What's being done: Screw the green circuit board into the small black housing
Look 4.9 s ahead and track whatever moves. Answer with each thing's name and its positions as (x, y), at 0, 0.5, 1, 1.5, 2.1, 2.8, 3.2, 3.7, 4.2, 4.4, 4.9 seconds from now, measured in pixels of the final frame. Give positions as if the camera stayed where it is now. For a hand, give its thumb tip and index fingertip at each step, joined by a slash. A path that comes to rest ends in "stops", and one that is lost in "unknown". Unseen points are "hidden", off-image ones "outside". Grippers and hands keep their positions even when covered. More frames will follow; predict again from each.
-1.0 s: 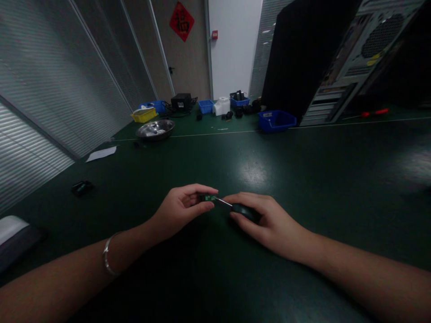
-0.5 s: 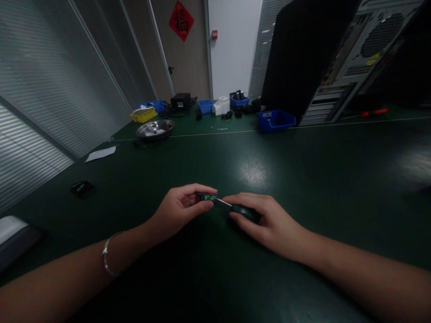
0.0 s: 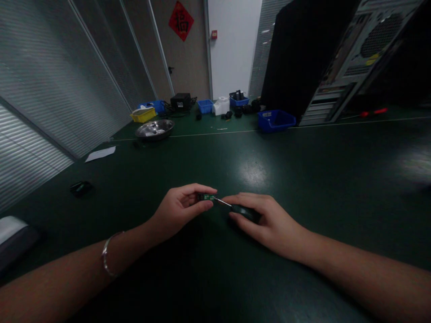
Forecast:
small black housing: (205, 196) (205, 195) (206, 196) (206, 196) (207, 198) (208, 197) (210, 199) (210, 197) (205, 193) (205, 193) (211, 204)
left hand: (213, 206)/(217, 191) (212, 204)/(215, 191) (212, 204)/(216, 193) (211, 203)/(217, 194) (210, 204)/(217, 196) (210, 203)/(216, 194) (210, 206)/(217, 196) (210, 205)/(214, 191) (208, 201)/(203, 188) (209, 203)/(204, 187) (215, 215)/(216, 190)
right hand: (233, 216)/(216, 205) (233, 216)/(215, 205) (233, 216)/(215, 204) (233, 216)/(215, 203) (233, 218)/(219, 211) (234, 220)/(223, 216) (234, 223)/(222, 218) (234, 222)/(219, 213) stops

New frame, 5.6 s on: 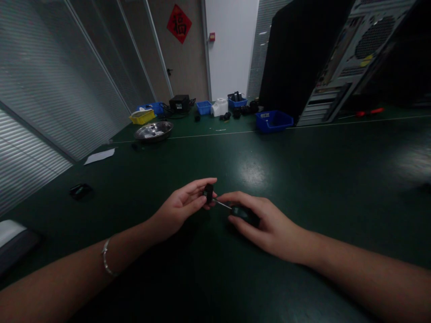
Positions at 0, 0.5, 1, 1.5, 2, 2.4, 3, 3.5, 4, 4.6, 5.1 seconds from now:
small black housing: (209, 192) (211, 193) (211, 198) (210, 201) (210, 200) (210, 202) (211, 204) stops
small green circuit board: hidden (209, 196) (211, 199) (208, 202) (208, 201) (209, 203) stops
left hand: (208, 199)/(216, 181) (207, 196)/(215, 188) (206, 196)/(221, 195) (206, 198)/(220, 199) (206, 198)/(220, 200) stops
right hand: (232, 223)/(217, 203) (232, 214)/(219, 201) (231, 214)/(218, 202) (231, 219)/(214, 203) (232, 218)/(215, 202) (231, 219)/(216, 203) (232, 221)/(217, 207) (232, 224)/(218, 212) (232, 221)/(218, 210) (231, 221)/(220, 212) (231, 221)/(221, 213)

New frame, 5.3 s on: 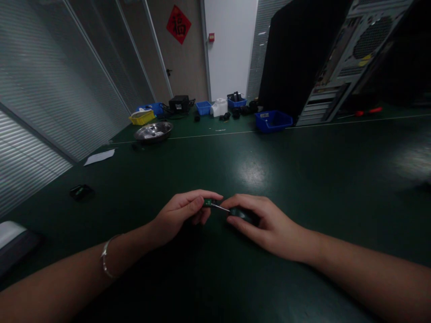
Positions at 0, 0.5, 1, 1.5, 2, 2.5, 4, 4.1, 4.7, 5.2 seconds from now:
small black housing: (211, 203) (213, 207) (207, 197) (201, 194) (210, 195) (208, 198) stops
left hand: (204, 198)/(221, 198) (206, 202)/(222, 203) (207, 198)/(213, 195) (205, 196)/(210, 190) (213, 208)/(221, 195) (210, 205)/(220, 194) (207, 204)/(221, 197) stops

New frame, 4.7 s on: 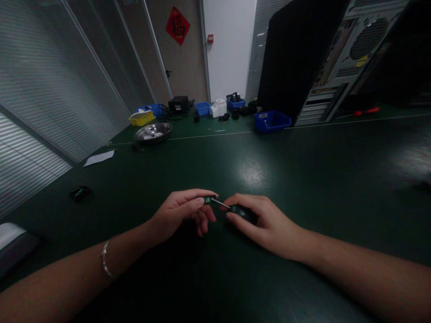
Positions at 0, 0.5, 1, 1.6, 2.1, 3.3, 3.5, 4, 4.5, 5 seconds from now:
small black housing: (209, 199) (209, 201) (209, 199) (211, 205) (212, 207) (203, 191) (202, 187) (209, 192) (211, 195) (208, 197)
left hand: (205, 201)/(218, 196) (205, 203)/(218, 199) (205, 198)/(218, 196) (207, 202)/(219, 204) (208, 203)/(221, 207) (205, 197)/(207, 188) (203, 194)/(208, 171) (205, 197)/(216, 193) (209, 202)/(218, 196) (204, 196)/(215, 192)

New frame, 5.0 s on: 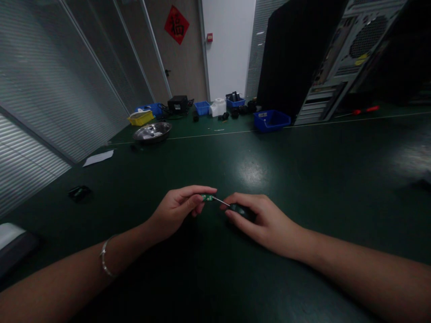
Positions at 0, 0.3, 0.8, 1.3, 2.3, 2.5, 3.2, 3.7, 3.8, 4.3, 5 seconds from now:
green-handled screwdriver: (237, 209) (237, 210) (238, 210) (238, 212) (203, 289) outside (122, 305) (244, 180) (242, 182) (229, 193) (228, 193)
small black housing: (207, 196) (208, 199) (208, 199) (211, 205) (209, 197) (208, 198) (204, 202) (207, 203) stops
small green circuit board: (207, 197) (208, 199) (208, 200) (190, 225) (126, 314) (126, 314) (188, 235) (223, 189) (221, 192) (212, 206) (211, 207)
left hand: (203, 195)/(214, 191) (204, 196)/(216, 195) (202, 196)/(215, 196) (203, 198)/(217, 201) (203, 192)/(217, 192) (202, 194)/(216, 194) (198, 192)/(216, 197) (200, 195)/(218, 200) (200, 195)/(218, 200) (207, 207)/(219, 205) (211, 213)/(220, 201)
right hand: (228, 216)/(223, 217) (229, 217)/(223, 218) (229, 218)/(221, 218) (229, 217)/(222, 220) (202, 295)/(184, 290) outside (139, 299)/(138, 299) (223, 190)/(228, 180) (219, 191)/(226, 180) (215, 205)/(216, 196) (214, 205)/(213, 196)

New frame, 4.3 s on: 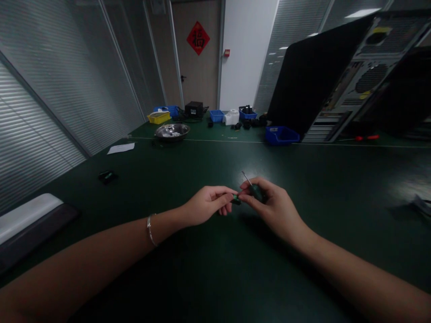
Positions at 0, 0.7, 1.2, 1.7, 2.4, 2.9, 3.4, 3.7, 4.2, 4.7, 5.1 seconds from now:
green-handled screwdriver: (254, 188) (253, 189) (252, 195) (253, 188) (256, 190) (258, 189) (257, 190) (258, 203) (262, 202) (259, 200) (259, 201)
small black housing: (235, 200) (234, 198) (236, 202) (234, 198) (135, 146) (176, 153) (228, 191) stops
small green circuit board: (236, 198) (236, 199) (236, 199) (234, 198) hidden hidden (226, 190) (232, 194) (229, 196) stops
left hand: (234, 197)/(241, 199) (237, 203)/(242, 196) (236, 201)/(240, 203) (232, 195)/(237, 193) (139, 143)/(144, 142) (176, 153)/(178, 149) (233, 195)/(235, 187) (236, 199)/(238, 189) (237, 199)/(237, 192) stops
right hand: (241, 197)/(241, 190) (240, 197)/(239, 190) (242, 200)/(236, 192) (242, 193)/(239, 187) (246, 193)/(242, 189) (248, 191)/(244, 187) (255, 191)/(248, 177) (250, 204)/(237, 191) (253, 206)/(238, 188) (250, 202)/(238, 187) (250, 203)/(237, 192)

